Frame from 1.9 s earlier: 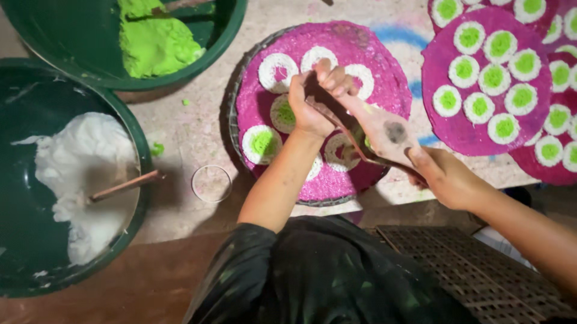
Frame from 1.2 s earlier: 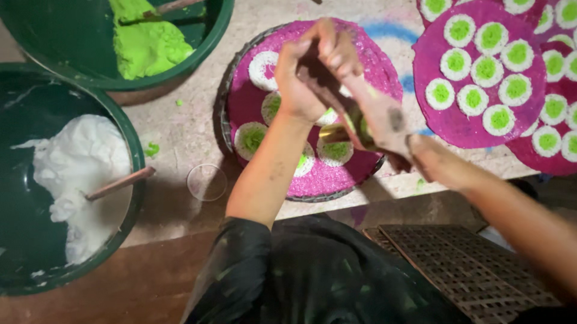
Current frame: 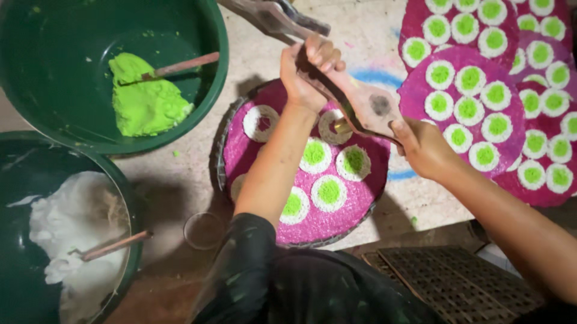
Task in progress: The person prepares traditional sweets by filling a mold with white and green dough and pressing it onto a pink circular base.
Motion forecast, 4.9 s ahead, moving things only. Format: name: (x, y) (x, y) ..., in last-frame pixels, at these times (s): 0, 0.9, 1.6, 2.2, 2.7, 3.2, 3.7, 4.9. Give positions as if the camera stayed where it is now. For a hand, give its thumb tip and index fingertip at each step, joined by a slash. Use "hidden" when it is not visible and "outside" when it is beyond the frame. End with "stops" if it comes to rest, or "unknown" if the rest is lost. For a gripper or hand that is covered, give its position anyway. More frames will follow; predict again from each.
brown wooden dough press with brass nozzle: (366, 103) (328, 89) (320, 86) (305, 91) (294, 101) (330, 107) (273, 137) (271, 119)
pink round sheet with white and green sweets: (307, 164) (307, 164) (307, 164) (307, 164) (307, 164) (304, 170) (316, 173) (313, 171)
dark round woven tray: (302, 166) (302, 166) (302, 166) (302, 166) (302, 166) (301, 174) (314, 178) (310, 174)
left hand: (298, 41)/(308, 55) (231, 27)/(265, 45) (238, 38)/(261, 50) (222, 31)/(248, 48) (177, 77)/(214, 70) (218, 175)/(214, 155) (182, 110)/(202, 119) (236, 139)/(229, 125)
right hand: (396, 123)/(400, 141) (363, 96)/(365, 121) (350, 94)/(353, 104) (333, 95)/(336, 108) (331, 107)/(339, 129) (366, 118)/(358, 144) (307, 131)/(321, 145) (303, 127)/(309, 141)

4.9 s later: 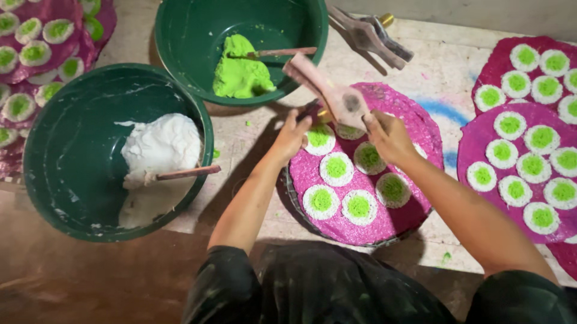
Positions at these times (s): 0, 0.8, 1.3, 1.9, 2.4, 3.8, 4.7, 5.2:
brown wooden dough press with brass nozzle: (343, 103) (417, 98) (426, 94) (472, 92) (434, 67) (378, 54) stops
left hand: (307, 116)/(304, 107) (376, 43)/(377, 64) (395, 50)/(395, 55) (370, 121)/(382, 114) (336, 116)/(349, 93) (296, 163)/(291, 159) (289, 157)/(285, 144) (289, 150)/(284, 150)
right hand: (368, 116)/(368, 133) (438, 116)/(436, 126) (445, 113)/(443, 135) (484, 118)/(468, 139) (442, 103)/(455, 106) (409, 59)/(412, 57) (428, 155)/(434, 153) (435, 150)/(441, 149)

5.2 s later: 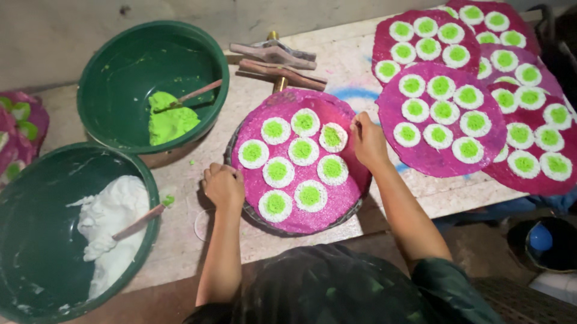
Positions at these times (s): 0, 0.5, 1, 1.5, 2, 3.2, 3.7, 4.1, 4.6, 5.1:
grey flour-stained wooden dough press: (273, 54) (273, 54) (273, 54) (273, 54) (273, 54) (273, 54) (273, 54) (273, 54) (281, 48) (284, 26)
pink round sheet with white and green sweets: (299, 160) (337, 152) (456, 153) (469, 136) (443, 144) stops
pink round plastic sheet with faded print: hidden (261, 111) (261, 111) (307, 145) (301, 152) (339, 83) (297, 147) (306, 147) (306, 151) (306, 151)
thin white ring mold: (206, 225) (206, 225) (206, 225) (206, 225) (206, 225) (206, 225) (206, 225) (206, 225) (219, 217) (273, 183)
left hand: (238, 173)/(233, 174) (268, 140)/(266, 136) (403, 109)/(407, 104) (317, 124)/(316, 109) (254, 191)/(242, 180) (262, 195)/(238, 176) (249, 174)/(222, 169) (242, 177)/(231, 160) (208, 218)/(201, 208) (254, 174)/(249, 166)
right hand: (352, 125)/(356, 123) (396, 119)/(398, 116) (531, 167)/(532, 168) (426, 170)/(433, 163) (322, 176)/(327, 143) (382, 70)/(381, 72) (326, 189)/(308, 181) (323, 202)/(317, 186) (307, 55)/(308, 43) (304, 47)/(311, 28)

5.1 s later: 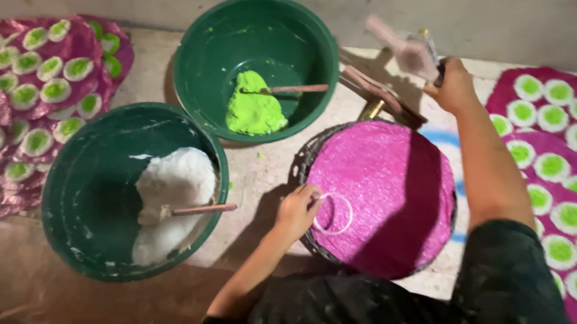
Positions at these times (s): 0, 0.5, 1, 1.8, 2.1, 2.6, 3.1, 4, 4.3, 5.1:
grey flour-stained wooden dough press: (415, 57) outside outside (25, 213) (18, 221) (15, 222) (15, 221) (21, 222) (11, 223) (47, 214)
wooden stick with white dough on it: (204, 210) (204, 210) (204, 210) (177, 202) (145, 150) (133, 154) (148, 144) (155, 191) (156, 220) (103, 161)
left hand: (321, 203)/(319, 193) (341, 319)/(353, 297) outside (41, 217)/(20, 205) (34, 215)/(16, 210) (32, 213)/(14, 210) (29, 214)/(13, 208) (33, 215)/(8, 208) (19, 217)/outside (59, 222)/(29, 188)
right hand: (423, 84)/(440, 66) outside/(380, 322) outside (157, 208)/(174, 207) (136, 162)/(142, 159) (112, 172)/(114, 170) (124, 155)/(136, 152) (145, 208)/(136, 210) (144, 237)/(136, 236) (87, 200)/(77, 189)

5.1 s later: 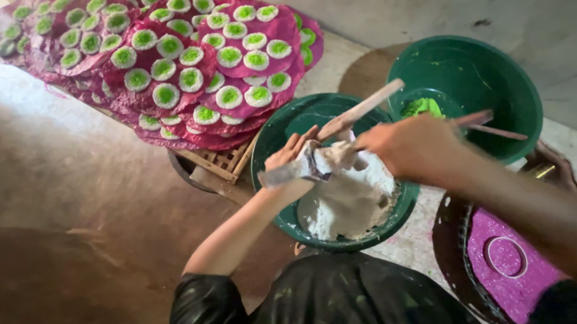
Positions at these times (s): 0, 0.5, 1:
grey flour-stained wooden dough press: (311, 159) (288, 156) (293, 165)
wooden stick with white dough on it: (415, 133) (445, 144) (433, 161)
left hand: (321, 170)/(317, 132) (305, 162)/(302, 136) (315, 177)/(319, 157)
right hand: (382, 162)/(364, 148) (423, 158)/(398, 145) (406, 177)/(390, 171)

